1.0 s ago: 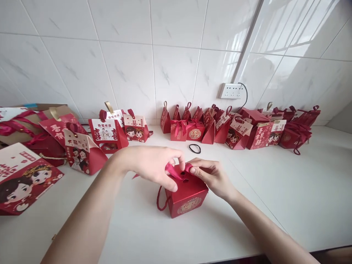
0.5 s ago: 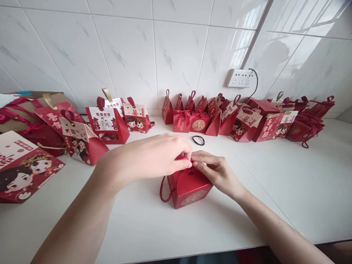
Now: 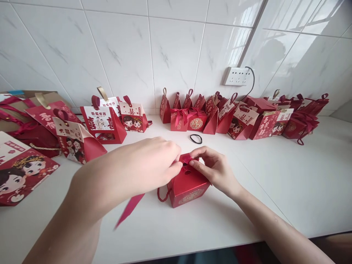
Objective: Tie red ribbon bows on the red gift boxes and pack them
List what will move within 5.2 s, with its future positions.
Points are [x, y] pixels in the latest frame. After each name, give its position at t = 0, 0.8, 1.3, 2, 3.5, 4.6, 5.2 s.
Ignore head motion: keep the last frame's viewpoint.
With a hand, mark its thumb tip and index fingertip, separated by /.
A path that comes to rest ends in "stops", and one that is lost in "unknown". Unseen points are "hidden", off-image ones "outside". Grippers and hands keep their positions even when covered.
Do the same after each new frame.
left hand: [170, 161]/[159, 171] [168, 162]/[167, 171] [193, 155]/[195, 165] [183, 161]/[183, 162] [185, 159]/[188, 173] [175, 168]/[168, 176] [178, 162]/[165, 170]
right hand: [190, 160]/[189, 160] [190, 159]/[189, 157] [189, 162]/[192, 164] [189, 163]/[199, 162] [192, 170]/[190, 173] [208, 165]/[202, 171] [195, 170]/[215, 176]

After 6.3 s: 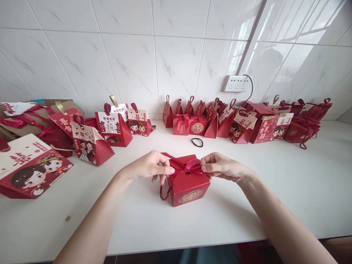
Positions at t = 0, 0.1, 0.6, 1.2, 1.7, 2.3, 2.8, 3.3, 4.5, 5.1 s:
red gift box with ribbon bow and cord handle: [188, 182] [189, 183] [189, 182] [188, 182] [188, 184] [179, 180] [178, 178] [183, 179] [187, 151] [188, 151]
left hand: [177, 172]/[165, 178] [177, 173]/[165, 178] [181, 171]/[168, 181] [176, 172]/[167, 185] [172, 175]/[164, 190] [160, 169]/[159, 178] [163, 162]/[160, 173] [170, 161]/[162, 174] [182, 158]/[170, 164] [191, 169]/[182, 181]
right hand: [200, 171]/[209, 173] [201, 171]/[210, 174] [200, 171]/[209, 177] [198, 164]/[209, 172] [201, 170]/[213, 171] [197, 160]/[211, 163] [198, 172]/[187, 149] [196, 194]/[185, 147] [184, 163]/[197, 136] [186, 162]/[198, 135]

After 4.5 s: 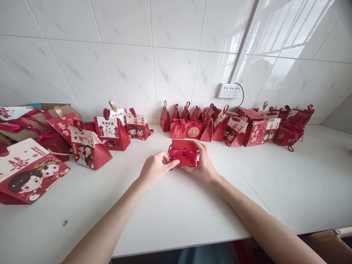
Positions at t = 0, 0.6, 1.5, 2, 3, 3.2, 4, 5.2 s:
red gift box with ribbon bow and cord handle: [184, 154] [184, 154] [182, 154] [181, 155] [176, 155] stops
left hand: [179, 161]/[168, 166] [188, 172]/[179, 183] [184, 179]/[175, 186] [177, 161]/[166, 158] [176, 156]/[167, 155] [175, 155]/[167, 155] [168, 150]/[157, 162] [172, 152]/[162, 163]
right hand: [181, 166]/[193, 140] [183, 164]/[194, 139] [183, 169]/[193, 139] [180, 167]/[191, 141] [181, 166]/[186, 150] [186, 157]/[189, 159] unknown

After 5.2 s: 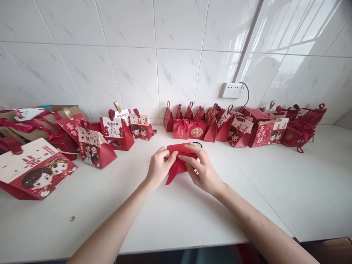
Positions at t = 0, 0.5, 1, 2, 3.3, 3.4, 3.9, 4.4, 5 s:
red gift box with ribbon bow and cord handle: [179, 158] [180, 159] [180, 157] [181, 159] [182, 160] [182, 159] [182, 159] [185, 157] [190, 151]
left hand: [175, 152]/[165, 163] [173, 150]/[163, 161] [178, 156]/[167, 160] [179, 158]/[168, 161] [174, 152]/[167, 164] [173, 152]/[165, 165] [172, 152]/[165, 164] [161, 144]/[160, 158] [184, 166]/[185, 167]
right hand: [187, 163]/[180, 156] [190, 165]/[184, 168] [186, 167]/[181, 168] [195, 151]/[204, 163] [194, 153]/[200, 160] [194, 152]/[200, 159] [195, 157]/[197, 153] [188, 173]/[196, 138] [187, 166]/[206, 135]

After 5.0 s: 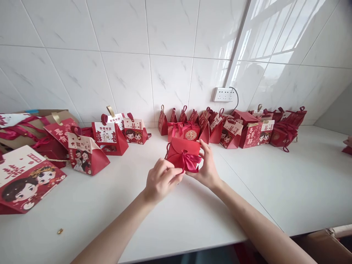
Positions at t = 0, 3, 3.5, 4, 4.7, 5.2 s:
triangular red gift box with bride and groom print: [86, 154] [86, 154] [86, 154] [91, 152] [97, 154] [182, 160]

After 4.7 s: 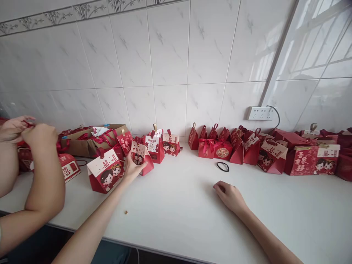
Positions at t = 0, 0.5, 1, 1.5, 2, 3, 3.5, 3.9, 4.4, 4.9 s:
triangular red gift box with bride and groom print: [141, 158] [218, 175] [215, 188] [221, 193] [222, 193] [214, 172] [219, 167] [227, 171] [224, 168] [213, 171]
left hand: [148, 162]/[133, 150] [208, 165]/[217, 170] [210, 167]/[208, 168] [221, 176]/[219, 176] [221, 173]/[219, 178] [194, 158]/[194, 160] [220, 181]/[207, 162] [226, 193]/[211, 162] [222, 187]/[209, 160] [205, 163]/[207, 170]
right hand: [216, 186]/[216, 192] [237, 164]/[217, 169] [221, 181]/[220, 181] [226, 180]/[226, 176] [226, 178]/[227, 178] [225, 169]/[220, 172] [227, 172]/[222, 167] [233, 176]/[233, 171] [231, 175]/[228, 170] [226, 169]/[229, 179]

